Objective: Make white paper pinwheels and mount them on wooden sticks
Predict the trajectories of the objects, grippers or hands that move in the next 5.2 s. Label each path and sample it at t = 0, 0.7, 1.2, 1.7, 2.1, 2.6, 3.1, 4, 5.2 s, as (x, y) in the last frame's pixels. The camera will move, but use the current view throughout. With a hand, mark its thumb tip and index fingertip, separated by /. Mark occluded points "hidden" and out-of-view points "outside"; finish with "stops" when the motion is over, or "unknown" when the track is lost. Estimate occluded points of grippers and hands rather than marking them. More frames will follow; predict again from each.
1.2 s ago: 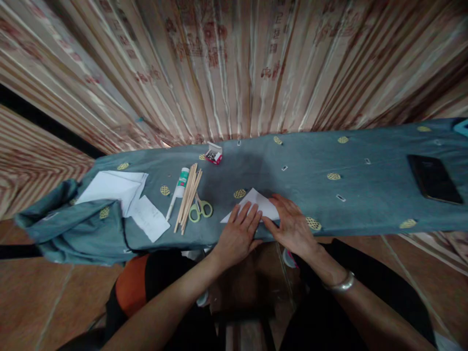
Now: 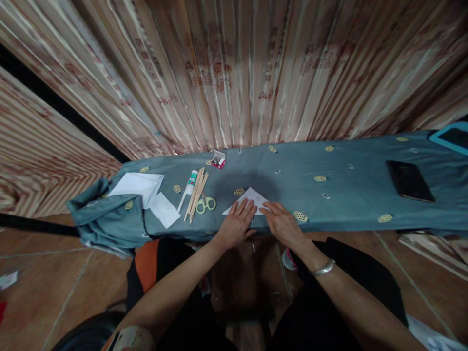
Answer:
white square paper sheet: (249, 201) (250, 199) (250, 203) (252, 205) (254, 206) (259, 207) (255, 205) (264, 192) (250, 202)
left hand: (255, 231)/(257, 208) (233, 228)/(241, 211) (227, 241)/(230, 219) (231, 243)/(231, 220) (231, 245)/(231, 221) (230, 244)/(230, 221) (230, 243)/(231, 220) (227, 245)/(229, 220) (240, 222)/(241, 211)
right hand: (269, 215)/(259, 209) (268, 220)/(258, 208) (271, 222)/(257, 212) (263, 220)/(259, 213) (251, 217)/(260, 210) (279, 214)/(280, 208) (275, 202)/(274, 197) (278, 198)/(278, 197) (262, 197)/(265, 189)

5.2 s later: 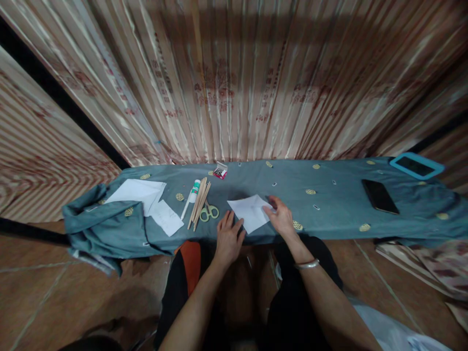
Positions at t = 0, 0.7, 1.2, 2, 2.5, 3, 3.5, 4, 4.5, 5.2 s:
white square paper sheet: (251, 212) (243, 212) (240, 204) (231, 209) (236, 199) (221, 196) (221, 196) (214, 192) (223, 176) (229, 174)
green-handled scissors: (208, 210) (208, 210) (208, 210) (208, 210) (208, 210) (226, 216) (244, 221) (258, 244) (264, 208) (250, 228)
left hand: (242, 230)/(243, 220) (234, 225)/(233, 219) (229, 217)/(227, 215) (228, 224)/(224, 223) (228, 218)/(225, 220) (220, 209)/(214, 204) (226, 209)/(218, 206) (228, 203)/(217, 193) (229, 184)/(222, 177) (231, 186)/(227, 186)
right hand: (264, 206)/(266, 200) (261, 213)/(259, 213) (257, 208)/(256, 208) (243, 213)/(243, 213) unknown

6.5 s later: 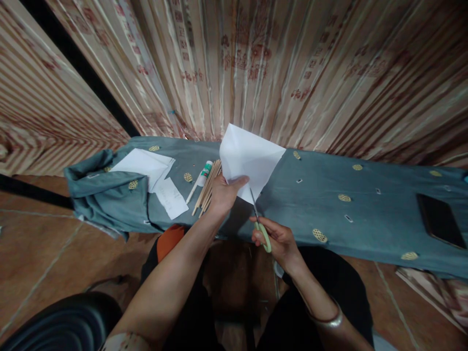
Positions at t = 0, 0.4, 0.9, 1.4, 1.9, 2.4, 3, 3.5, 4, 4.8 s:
white square paper sheet: (249, 162) (251, 166) (250, 167) (252, 171) (253, 174) (255, 176) (256, 178) (257, 179) (257, 179) (242, 169)
left hand: (249, 177)/(244, 176) (249, 180)/(246, 174) (248, 181)/(245, 176) (250, 186)/(243, 170) (252, 188)/(243, 173) (254, 191)/(246, 177) (255, 193)/(246, 178) (256, 193)/(247, 178) (256, 194)/(247, 178) (244, 184)/(233, 167)
right hand: (252, 232)/(248, 219) (253, 231)/(249, 218) (253, 230)/(250, 219) (254, 230)/(251, 218) (255, 229)/(256, 219) (257, 227)/(258, 223) (257, 227)/(259, 225) (255, 230)/(261, 227) (255, 229)/(263, 229) (261, 236)/(257, 226)

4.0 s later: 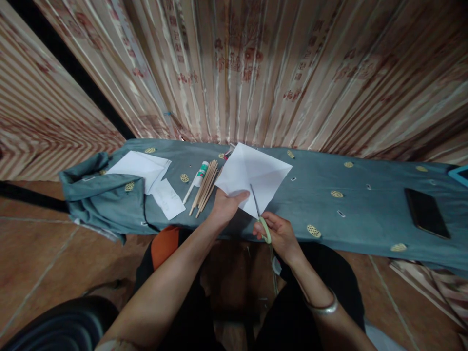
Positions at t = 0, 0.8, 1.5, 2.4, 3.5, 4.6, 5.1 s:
white square paper sheet: (252, 177) (237, 169) (271, 217) (263, 186) (243, 168) (244, 170) (246, 172)
green-handled scissors: (260, 217) (262, 222) (305, 211) (303, 201) (268, 229) stops
left hand: (251, 192)/(242, 177) (239, 182)/(228, 167) (257, 220)/(255, 219) (253, 188)/(255, 187) (230, 173)/(231, 162) (232, 174)/(232, 164) (233, 175)/(236, 168)
right hand: (250, 226)/(258, 226) (256, 233)/(253, 223) (296, 215)/(293, 206) (289, 200)/(291, 197) (265, 240)/(252, 231) (261, 239)/(254, 230) (261, 238)/(254, 228)

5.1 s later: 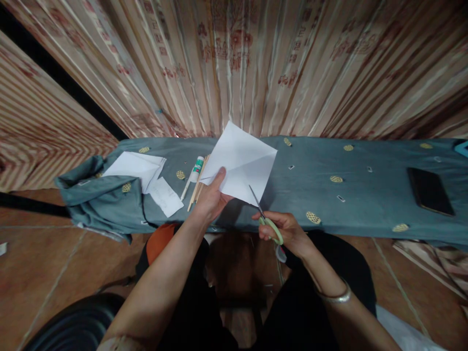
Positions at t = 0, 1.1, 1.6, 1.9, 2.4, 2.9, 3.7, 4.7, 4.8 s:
white square paper sheet: (239, 164) (246, 170) (248, 172) (248, 172) (248, 171) (228, 166) (252, 213) (252, 174) (248, 176)
green-handled scissors: (265, 218) (264, 216) (266, 214) (266, 214) (266, 214) (279, 226) (286, 205) (278, 191) (278, 192)
left hand: (226, 168)/(229, 161) (233, 173)/(235, 164) (235, 175)/(238, 169) (236, 176)/(238, 169) (237, 175)/(239, 170) (217, 169)/(219, 162) (239, 193)/(240, 194) (255, 198)/(249, 181) (253, 195)/(247, 185)
right hand: (258, 229)/(251, 220) (258, 224)/(254, 219) (256, 225)/(262, 225) (257, 223)/(261, 225) (256, 223)/(259, 223) (271, 235)/(268, 231) (273, 213)/(274, 205) (262, 193)/(267, 192) (262, 196)/(266, 193)

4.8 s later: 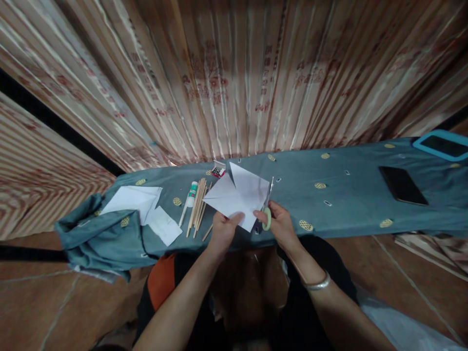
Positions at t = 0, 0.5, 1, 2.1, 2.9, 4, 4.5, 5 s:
white square paper sheet: (239, 196) (222, 183) (227, 185) (227, 185) (228, 189) (235, 190) (235, 195) (237, 195)
green-handled scissors: (268, 208) (251, 240) (251, 239) (250, 237) (250, 236) (252, 234) stops
left hand: (246, 213)/(240, 205) (232, 199)/(225, 191) (238, 201)/(224, 187) (234, 200)/(227, 191) (232, 202)/(225, 192) (239, 206)/(234, 202) (241, 209)/(236, 206) (242, 211)/(237, 209)
right hand: (253, 213)/(258, 210) (242, 247)/(238, 243) (241, 246)/(240, 243) (240, 246)/(242, 243) (240, 246)/(242, 242) (241, 242)/(243, 238) stops

